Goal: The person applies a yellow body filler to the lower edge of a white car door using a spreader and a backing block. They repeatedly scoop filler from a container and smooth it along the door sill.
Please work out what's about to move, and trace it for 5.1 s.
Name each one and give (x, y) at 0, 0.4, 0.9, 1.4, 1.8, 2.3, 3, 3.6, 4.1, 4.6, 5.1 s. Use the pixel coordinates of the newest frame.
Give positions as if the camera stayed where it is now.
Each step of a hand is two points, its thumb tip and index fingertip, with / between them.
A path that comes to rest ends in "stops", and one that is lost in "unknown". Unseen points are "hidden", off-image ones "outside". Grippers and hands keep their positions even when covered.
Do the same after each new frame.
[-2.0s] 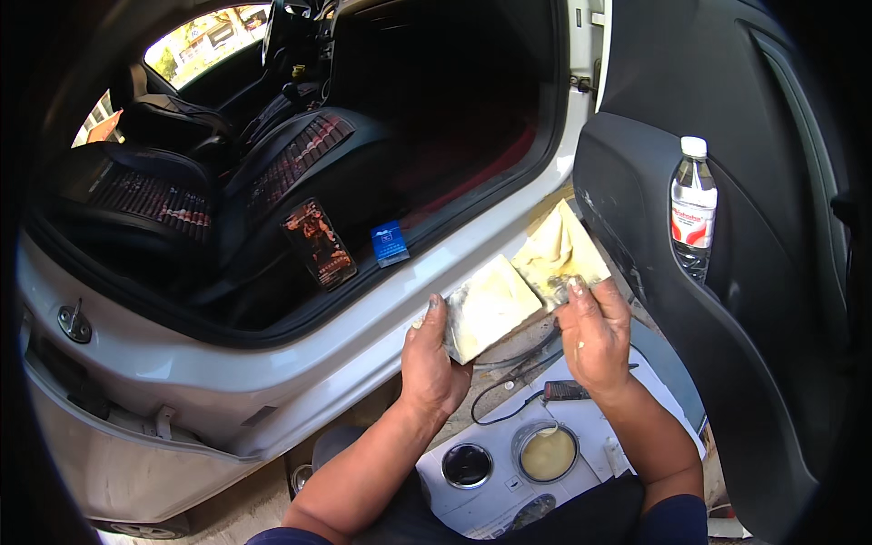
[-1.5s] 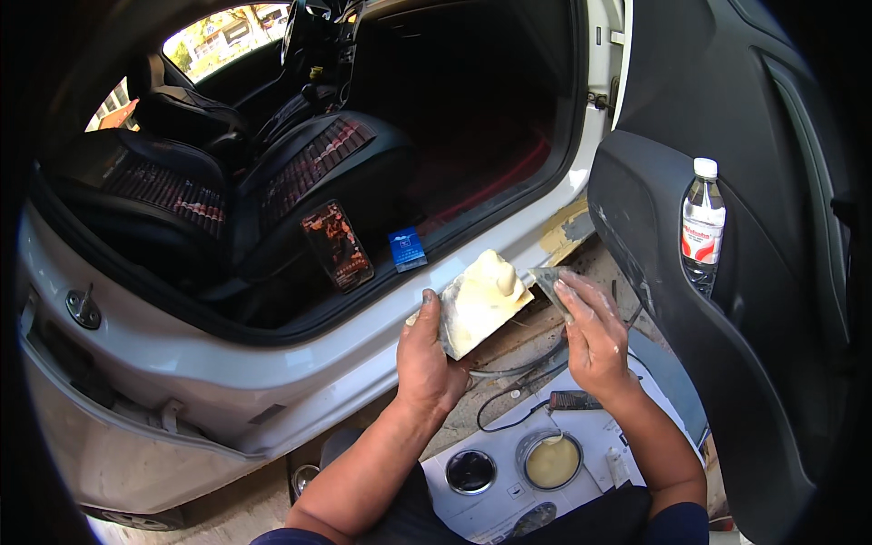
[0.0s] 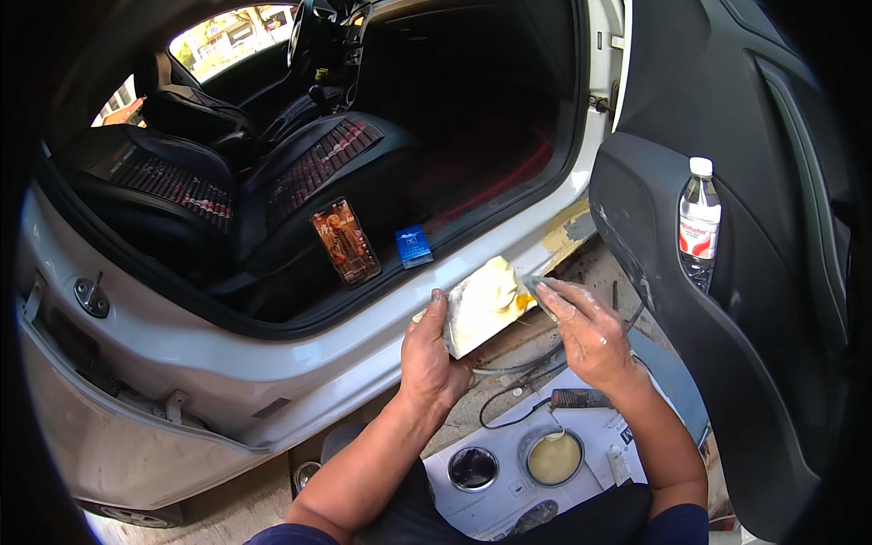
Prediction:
metal backing plate with yellow filler: (486, 305) (467, 291) (504, 304) (471, 284) (497, 311) (484, 296) (470, 287) (492, 312) (479, 291) (494, 298) (510, 313)
gray metal filler spreader: (540, 294) (496, 335) (550, 302) (494, 349) (546, 292) (519, 310) (500, 331) (540, 305) (503, 329) (500, 329) (581, 270)
left hand: (436, 290)/(468, 285) (420, 288)/(449, 283) (484, 313)/(491, 300) (443, 284)/(459, 279) (451, 292)/(479, 290) (438, 288)/(471, 286) (431, 284)/(456, 283) (441, 296)/(473, 291) (434, 289)/(466, 284) (479, 305)/(483, 291) (457, 295)/(485, 294)
right hand: (565, 316)/(546, 287) (519, 357)/(490, 340) (561, 306)/(545, 290) (526, 350)/(505, 334) (565, 317)/(554, 295) (533, 338)/(504, 320) (535, 344)/(515, 323) (552, 324)/(541, 290) (526, 352)/(493, 338) (527, 351)/(503, 326) (590, 305)/(579, 279)

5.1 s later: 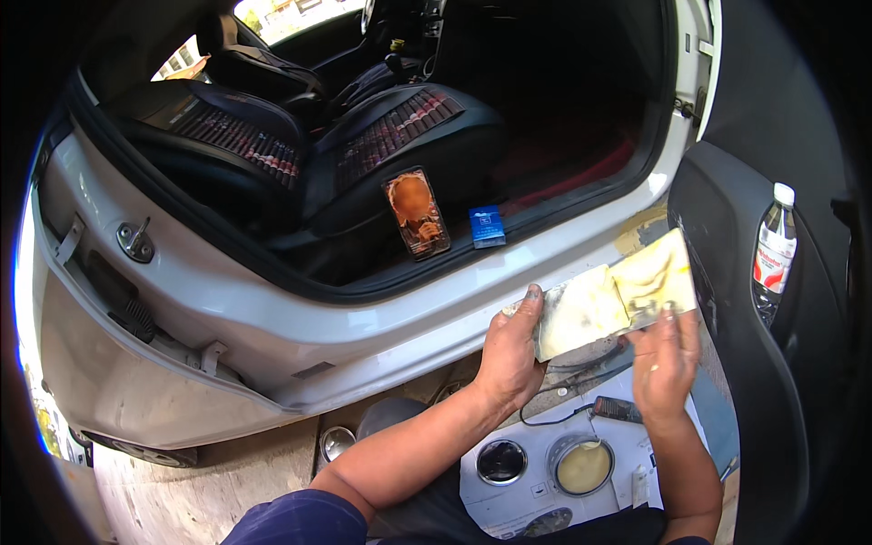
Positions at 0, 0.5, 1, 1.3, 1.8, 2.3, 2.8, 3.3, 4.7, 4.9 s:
metal backing plate with yellow filler: (579, 312) (558, 299) (563, 288) (584, 307) (542, 280) (558, 295) (540, 276) (537, 276) (570, 292) (555, 282)
gray metal filler spreader: (655, 279) (611, 292) (621, 299) (617, 310) (596, 320) (606, 310) (574, 325) (561, 333) (571, 321) (560, 346)
left hand: (529, 285)/(556, 287) (516, 279)/(546, 279) (526, 282)/(541, 274) (565, 310)/(569, 292) (502, 268)/(531, 270) (503, 272)/(538, 272) (499, 268)/(525, 268) (501, 272)/(521, 266) (554, 304)/(557, 285) (523, 280)/(539, 272)
right hand: (658, 317)/(651, 289) (616, 326)/(599, 296) (635, 314)/(624, 291) (627, 322)/(617, 297) (627, 337)/(619, 312) (616, 329)/(614, 295) (595, 349)/(583, 324) (594, 352)/(581, 323) (596, 349)/(584, 319) (595, 359)/(580, 336)

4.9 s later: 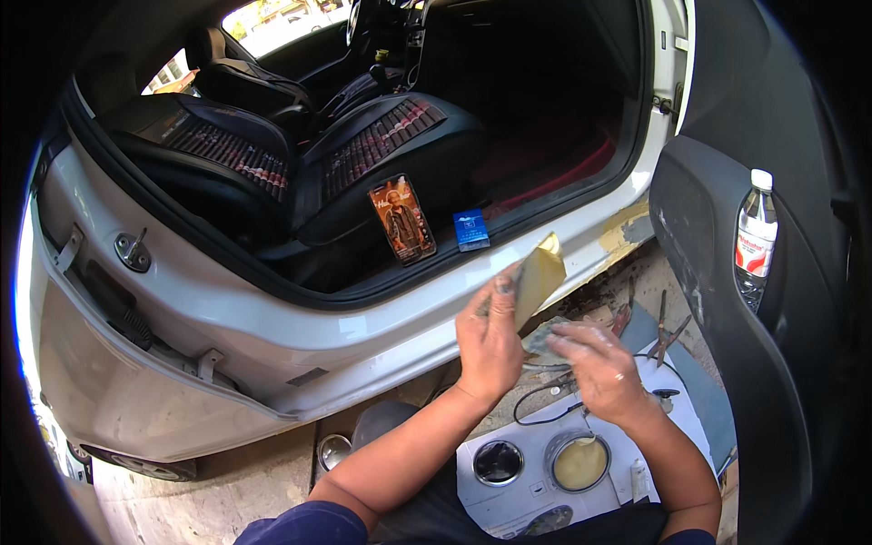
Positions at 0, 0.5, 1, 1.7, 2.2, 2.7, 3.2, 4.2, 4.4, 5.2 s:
metal backing plate with yellow filler: (535, 279) (545, 305) (530, 279) (551, 289) (559, 310) (540, 286) (546, 288) (538, 287) (526, 277) (539, 291)
gray metal filler spreader: (545, 342) (594, 312) (554, 326) (548, 330) (630, 276) (568, 307) (549, 323) (560, 316) (547, 330) (625, 288)
left hand: (503, 278)/(520, 270) (497, 281)/(527, 281) (484, 272)/(512, 271) (528, 296)/(536, 278) (508, 284)/(538, 284) (495, 277)/(525, 276) (530, 293)/(535, 279) (495, 282)/(529, 279) (480, 268)/(511, 265) (493, 272)/(520, 273)
right hand: (581, 353)/(564, 331) (601, 330)/(601, 293) (570, 353)/(548, 331) (577, 349)/(566, 320) (633, 309)/(621, 285) (579, 340)/(554, 320) (574, 348)/(555, 323) (570, 352)/(545, 331) (584, 348)/(567, 321) (639, 310)/(634, 278)

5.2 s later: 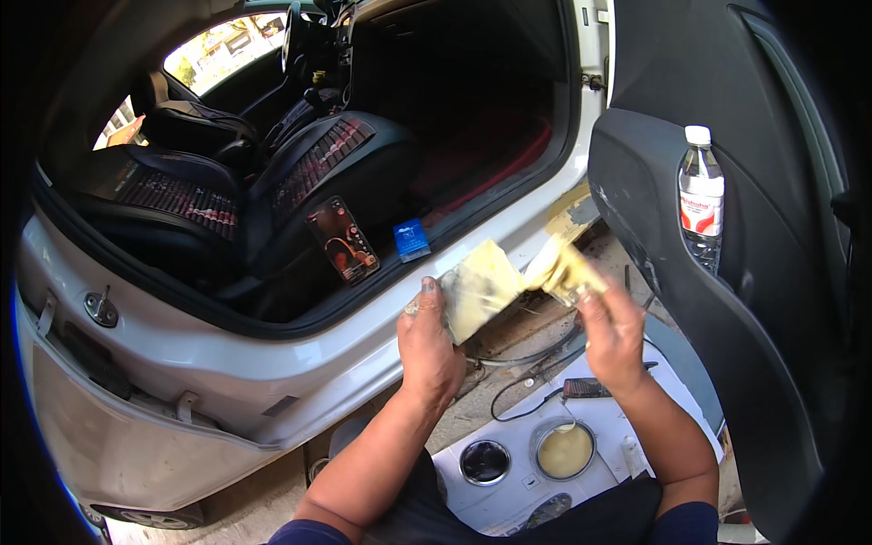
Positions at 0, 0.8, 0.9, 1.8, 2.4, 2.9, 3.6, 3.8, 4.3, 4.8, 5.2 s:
metal backing plate with yellow filler: (478, 290) (470, 284) (472, 283) (491, 305) (459, 275) (502, 299) (506, 304) (494, 303) (472, 281) (475, 282) (499, 304)
gray metal filler spreader: (564, 272) (501, 324) (512, 304) (535, 297) (491, 335) (540, 301) (579, 257) (542, 298) (505, 322) (496, 329) (570, 255)
left hand: (428, 280)/(458, 275) (420, 278)/(455, 273) (426, 281)/(458, 276) (437, 290)/(468, 284) (408, 277)/(440, 269) (482, 305)/(490, 284) (451, 286)/(483, 286) (440, 283)/(474, 278) (419, 277)/(454, 267) (451, 288)/(465, 270) (446, 291)/(473, 285)
right hand: (583, 293)/(572, 261) (529, 342)/(501, 320) (541, 325)/(520, 301) (545, 313)/(532, 280) (525, 346)/(503, 326) (555, 307)/(541, 286) (594, 285)/(580, 259) (545, 318)/(538, 283) (528, 348)/(497, 334) (524, 352)/(499, 331) (593, 278)/(585, 244)

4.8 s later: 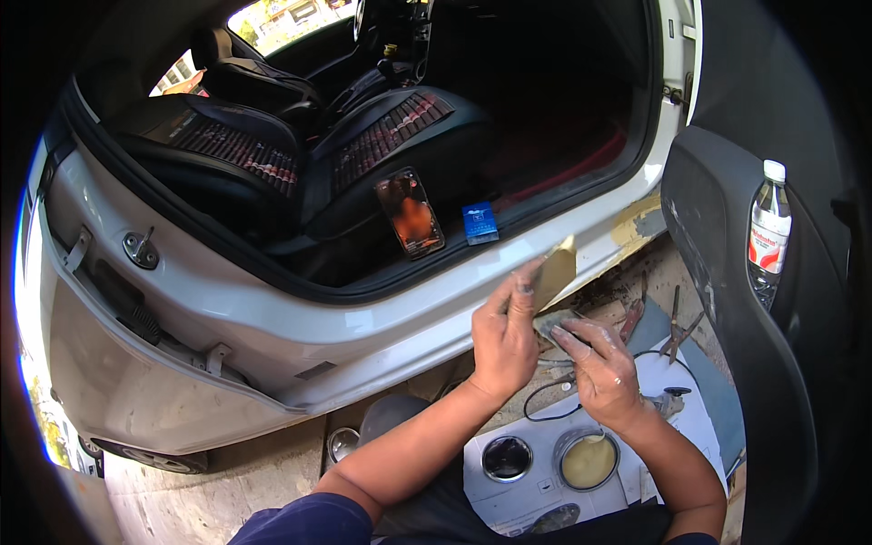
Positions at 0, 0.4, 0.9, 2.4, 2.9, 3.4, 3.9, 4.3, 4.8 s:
metal backing plate with yellow filler: (549, 277) (564, 303) (551, 290) (560, 296) (545, 274) (544, 272) (560, 302) (552, 278) (569, 282)
gray metal filler spreader: (557, 327) (642, 266) (617, 281) (613, 305) (565, 321) (553, 335) (610, 302) (581, 304) (583, 300)
left hand: (527, 278)/(538, 263) (515, 281)/(540, 279) (503, 272)/(533, 270) (510, 274)/(540, 272) (498, 265)/(531, 263) (513, 270)/(529, 253) (511, 277)/(543, 276) (507, 273)/(541, 271) (547, 298)/(556, 274)
right hand: (580, 355)/(561, 330) (660, 293)/(657, 258) (627, 313)/(614, 282) (611, 322)/(616, 281) (581, 352)/(556, 333) (579, 354)/(560, 330) (608, 321)/(612, 280) (588, 342)/(562, 319) (599, 328)/(595, 291)

